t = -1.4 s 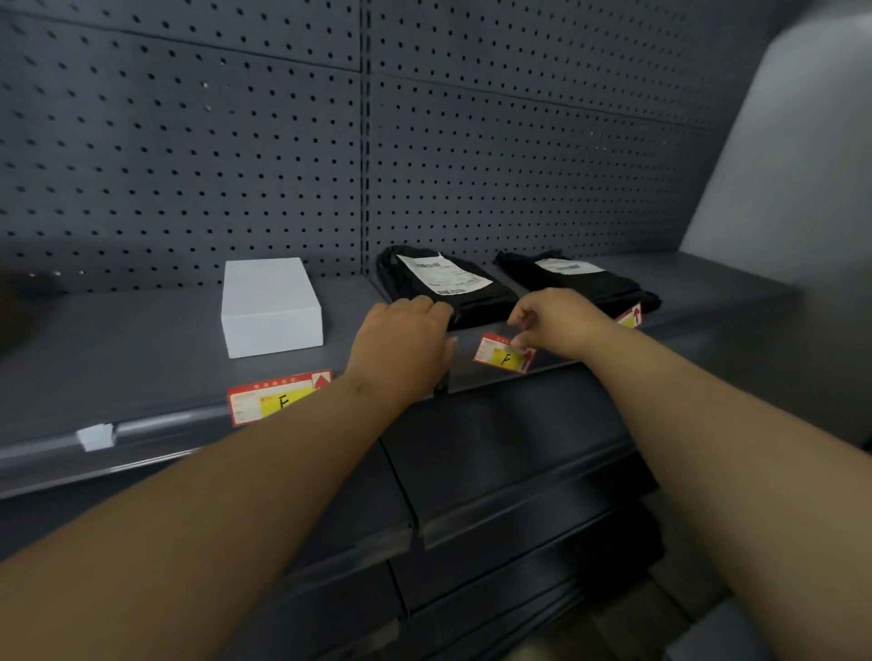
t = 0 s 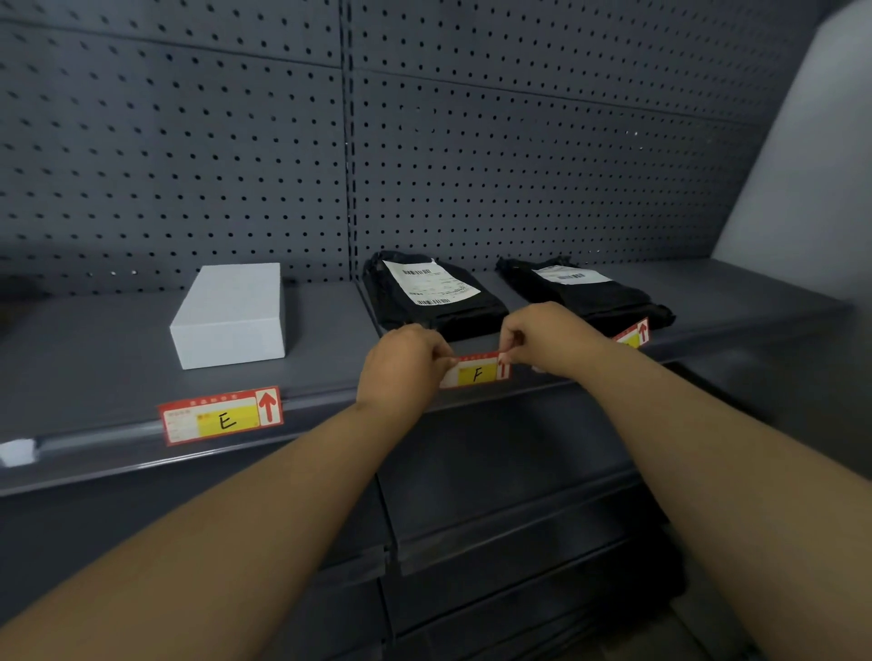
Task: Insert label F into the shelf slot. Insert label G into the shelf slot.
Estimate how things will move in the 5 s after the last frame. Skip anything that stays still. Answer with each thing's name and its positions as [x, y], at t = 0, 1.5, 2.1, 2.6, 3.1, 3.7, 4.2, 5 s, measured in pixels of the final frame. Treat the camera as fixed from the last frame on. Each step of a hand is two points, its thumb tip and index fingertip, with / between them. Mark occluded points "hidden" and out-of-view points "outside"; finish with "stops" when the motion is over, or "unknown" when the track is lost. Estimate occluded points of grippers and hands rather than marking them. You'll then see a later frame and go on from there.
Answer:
left hand: [453, 354]/[452, 357] [465, 348]/[453, 340] [556, 319]/[540, 305] [588, 313]/[575, 297] [605, 324]/[597, 308] [594, 321]/[587, 307] [579, 336]/[583, 317] [579, 338]/[582, 318]
right hand: [501, 354]/[500, 352] [543, 329]/[544, 323] [620, 322]/[619, 314] [632, 330]/[613, 316] [638, 329]/[625, 330] stops

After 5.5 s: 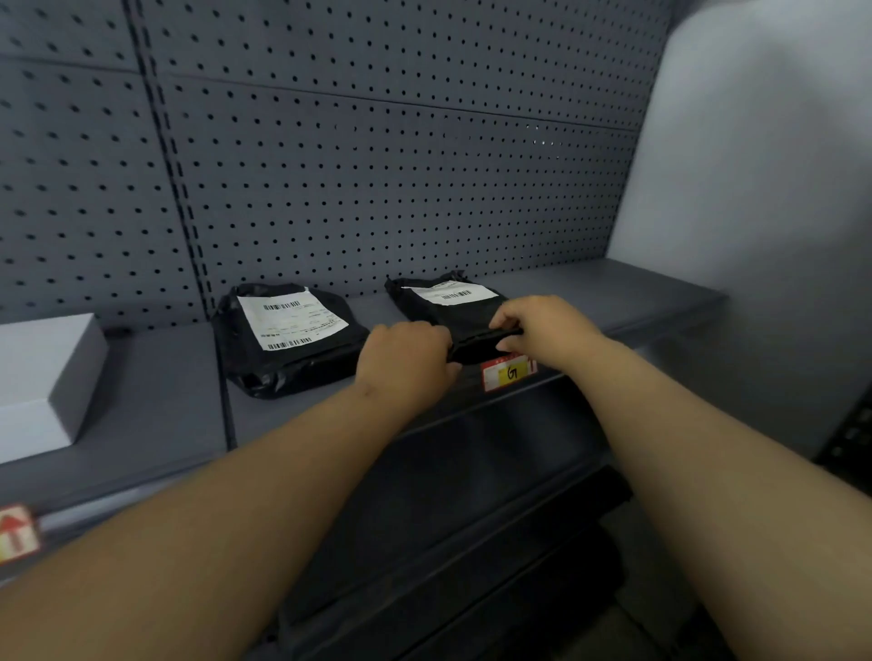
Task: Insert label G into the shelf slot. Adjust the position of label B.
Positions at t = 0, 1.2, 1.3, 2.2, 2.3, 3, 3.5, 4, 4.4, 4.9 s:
right hand: [500, 345]/[490, 329] outside unknown

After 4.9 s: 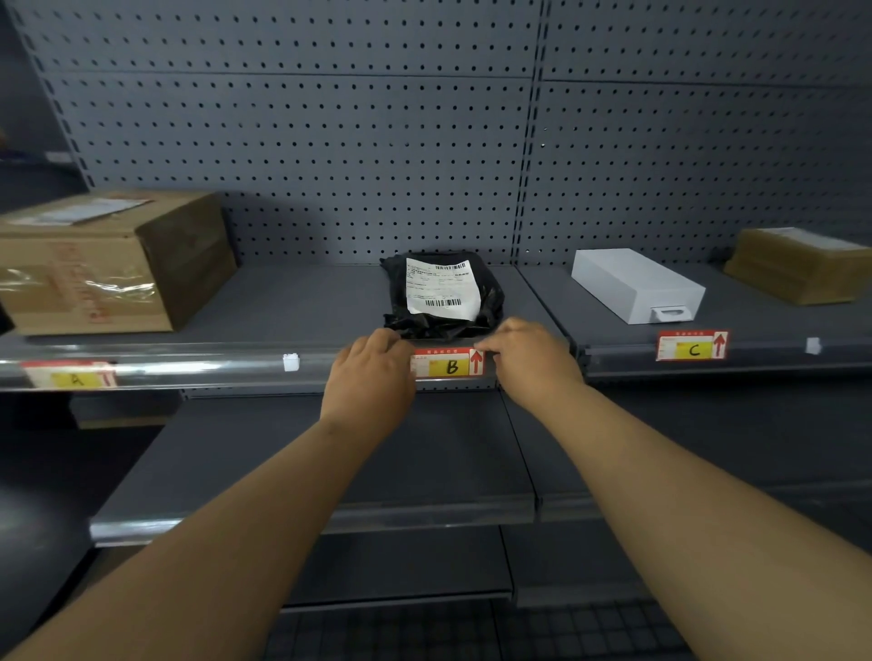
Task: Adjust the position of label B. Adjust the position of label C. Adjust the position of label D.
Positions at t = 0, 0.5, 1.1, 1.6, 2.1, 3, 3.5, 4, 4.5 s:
red and yellow label C: [692, 346] [692, 346] [692, 346] [693, 346] [680, 348] [667, 359] [619, 359] stops
left hand: [409, 364]/[409, 341] [408, 362]/[412, 339] [608, 339]/[596, 310] [668, 354]/[663, 323] [663, 358]/[658, 337] [663, 360]/[654, 339] [790, 350]/[776, 315] outside outside
right hand: [500, 357]/[472, 341] [498, 361]/[469, 342] [687, 325]/[658, 300] [762, 346]/[735, 328] [755, 354]/[724, 344] [758, 365]/[719, 346] [871, 336]/[838, 305] outside outside

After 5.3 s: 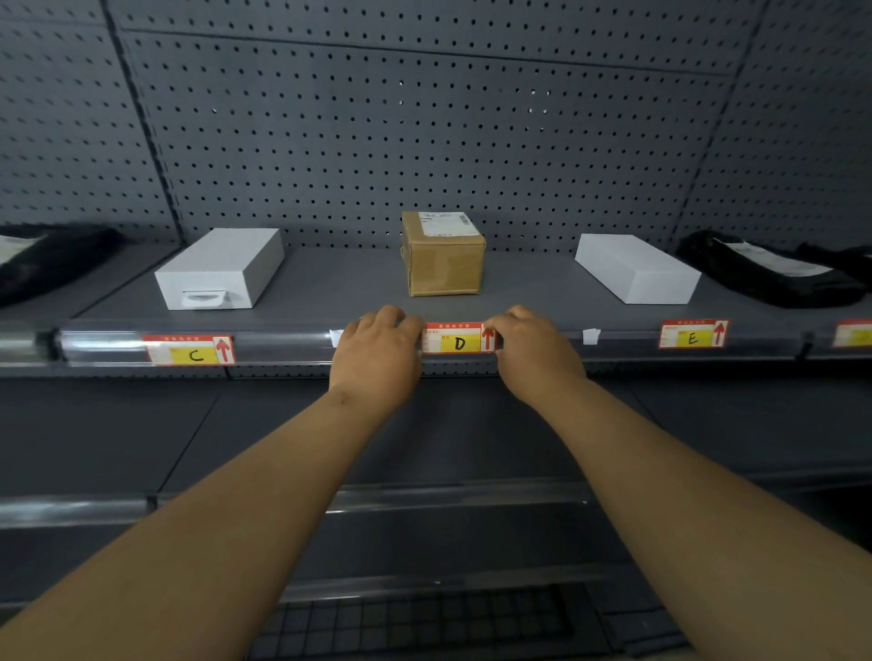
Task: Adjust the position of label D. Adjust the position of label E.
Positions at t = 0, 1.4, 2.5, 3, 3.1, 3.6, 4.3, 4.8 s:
red and yellow label D: [458, 338] [457, 348] [410, 351] stops
left hand: [417, 341]/[421, 310] [415, 344]/[423, 321] [655, 335]/[656, 300] [654, 346]/[665, 306] [653, 345]/[667, 304] [647, 349]/[670, 308] [640, 368]/[654, 340] [636, 368]/[649, 341]
right hand: [505, 351]/[487, 328] [499, 335]/[500, 332] [735, 319]/[701, 296] [738, 332]/[700, 311] [741, 334]/[703, 309] [740, 340]/[706, 321] [742, 338]/[707, 330] [731, 337]/[702, 322]

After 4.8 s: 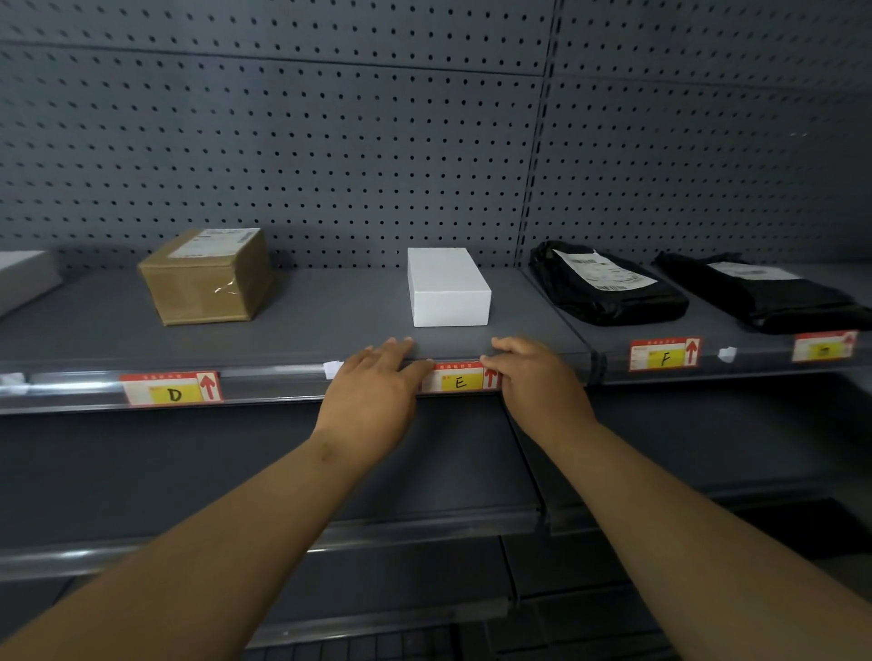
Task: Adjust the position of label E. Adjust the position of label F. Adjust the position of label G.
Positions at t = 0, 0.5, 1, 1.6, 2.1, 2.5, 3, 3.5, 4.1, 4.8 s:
red and yellow label F: [664, 354] [664, 354] [664, 354] [670, 356] [679, 358] [687, 358] [695, 367] [701, 366] [762, 358] [762, 358]
left hand: [397, 402]/[417, 371] [422, 396]/[439, 356] [597, 348]/[610, 305] [624, 363]/[634, 337] [623, 365]/[636, 335] [633, 357]/[633, 341] [632, 362]/[633, 343] [624, 367]/[623, 352] [698, 345]/[706, 306] [794, 354]/[797, 313]
right hand: [504, 364]/[487, 346] [553, 344]/[522, 318] [682, 335]/[654, 307] [713, 360]/[671, 329] [710, 361]/[667, 340] [709, 358]/[665, 340] [711, 361]/[668, 344] [714, 363]/[672, 339] [802, 317]/[763, 284] outside/[841, 317]

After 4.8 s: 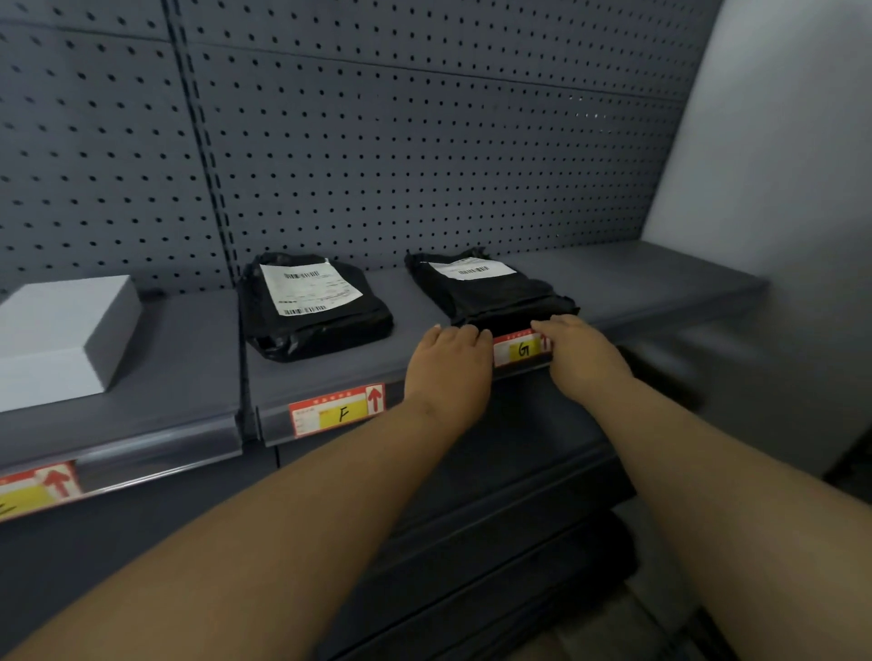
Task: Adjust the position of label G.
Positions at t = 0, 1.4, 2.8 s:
red and yellow label G: [522, 349] [525, 360] [515, 370]
left hand: [485, 364]/[487, 318] [489, 367]/[494, 341] [402, 315]/[394, 297]
right hand: [560, 358]/[536, 312] [563, 361]/[533, 335] [505, 231]/[488, 195]

